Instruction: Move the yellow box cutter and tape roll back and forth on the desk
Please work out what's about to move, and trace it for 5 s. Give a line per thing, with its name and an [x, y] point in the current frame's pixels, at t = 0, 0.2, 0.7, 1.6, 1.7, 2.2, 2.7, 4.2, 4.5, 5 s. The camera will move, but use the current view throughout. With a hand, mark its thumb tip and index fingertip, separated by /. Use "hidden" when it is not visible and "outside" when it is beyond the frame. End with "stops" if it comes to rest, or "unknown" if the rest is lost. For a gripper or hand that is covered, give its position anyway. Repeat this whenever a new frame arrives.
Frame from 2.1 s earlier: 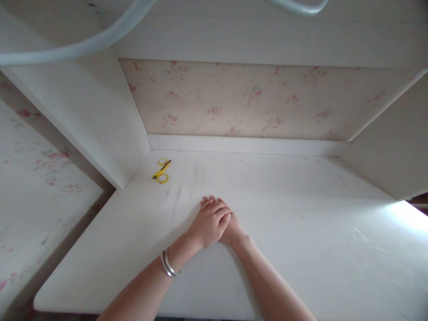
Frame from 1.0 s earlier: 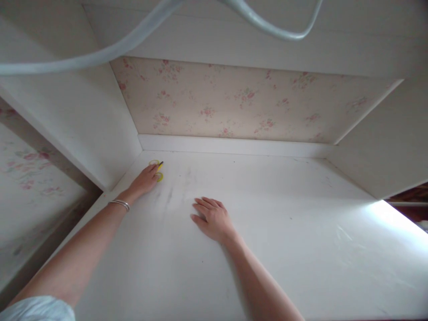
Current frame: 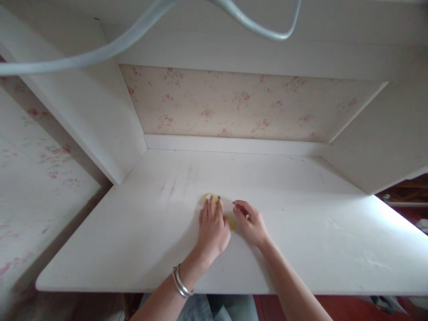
yellow box cutter: [219, 203] [219, 214] [219, 214] [219, 214] [219, 214] [219, 216] [219, 214] [274, 208] [275, 215] [275, 215]
yellowish tape roll: [210, 198] [211, 199] [213, 202] [228, 210] [228, 210] [229, 209] [242, 204] [288, 208] stops
yellowish tape roll: [230, 223] [227, 221] [227, 212] [229, 216] [229, 216] [229, 215] [240, 208] [286, 211] stops
left hand: [221, 215]/[220, 200] [208, 206]/[215, 193] [213, 210]/[215, 204] [226, 220]/[229, 205] [224, 218]/[228, 203] [216, 212]/[219, 203] [225, 220]/[215, 227] [286, 221]/[276, 221] [269, 220]/[256, 224] [214, 200]/[213, 215]
right hand: [236, 209]/[232, 204] [228, 228]/[225, 213] [226, 221]/[226, 205] [229, 222]/[227, 202] [229, 221]/[227, 203] [228, 220]/[228, 203] [240, 212]/[245, 198] [308, 211]/[309, 208] [303, 216]/[302, 212] [211, 213]/[208, 215]

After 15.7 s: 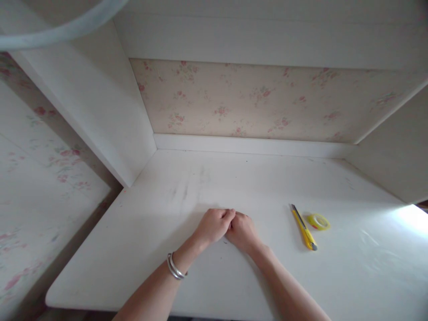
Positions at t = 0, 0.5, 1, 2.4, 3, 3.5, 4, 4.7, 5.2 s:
yellow box cutter: [304, 227] [297, 222] [251, 209] [167, 178] [167, 178] [167, 178] [167, 178] [170, 175] [171, 168]
yellowish tape roll: [319, 220] [319, 220] [324, 222] [212, 199] [200, 199] [166, 183] [168, 166] [173, 166] [171, 161]
yellowish tape roll: [318, 224] hidden hidden [212, 201] [203, 198] [166, 187] [166, 186] [168, 187] [169, 179]
left hand: [235, 210]/[233, 227] [238, 219]/[236, 226] [243, 232]/[243, 212] [186, 201]/[185, 183] [204, 203]/[205, 189] [171, 186]/[168, 176] [172, 168]/[170, 166] [168, 184]/[174, 168] [169, 176]/[173, 162]
right hand: [230, 224]/[225, 224] [294, 222]/[294, 218] [294, 216]/[294, 211] [212, 204]/[215, 192] [219, 205]/[215, 199] [217, 206]/[215, 205] stops

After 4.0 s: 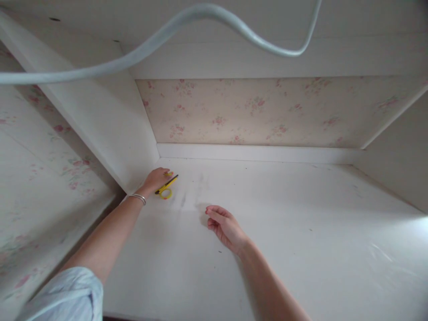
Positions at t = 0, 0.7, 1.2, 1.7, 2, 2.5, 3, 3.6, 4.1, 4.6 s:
yellow box cutter: [167, 185] [169, 183] [171, 175] [163, 177] stops
yellowish tape roll: [166, 193] [167, 194] [168, 186] [164, 183] stops
left hand: [172, 175]/[171, 173] [167, 191]/[174, 176] [169, 183]/[174, 170] [184, 192]/[192, 187] [221, 212]/[227, 213] [219, 213]/[225, 215] stops
right hand: [209, 212]/[208, 211] [209, 212]/[208, 211] [209, 213]/[207, 212] [208, 214]/[206, 213] [207, 221]/[204, 219] [208, 226]/[204, 224] stops

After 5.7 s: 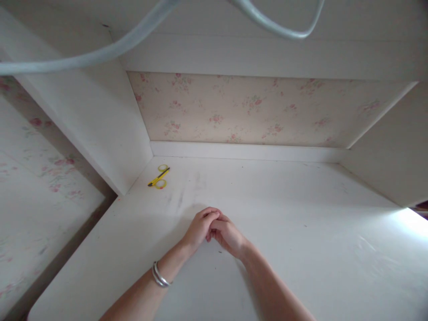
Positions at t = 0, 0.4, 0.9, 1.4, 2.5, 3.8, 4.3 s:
left hand: [219, 213]/[223, 217] [219, 212]/[223, 217] [219, 213]/[223, 218] [219, 213]/[223, 217] [218, 213]/[223, 218] [162, 182]/[167, 169] [163, 180]/[163, 169]
right hand: [208, 227]/[204, 221] [208, 226]/[204, 222] [208, 227]/[203, 221] [207, 226]/[203, 222] [208, 227]/[204, 222] [202, 226]/[198, 228] [203, 226]/[198, 228]

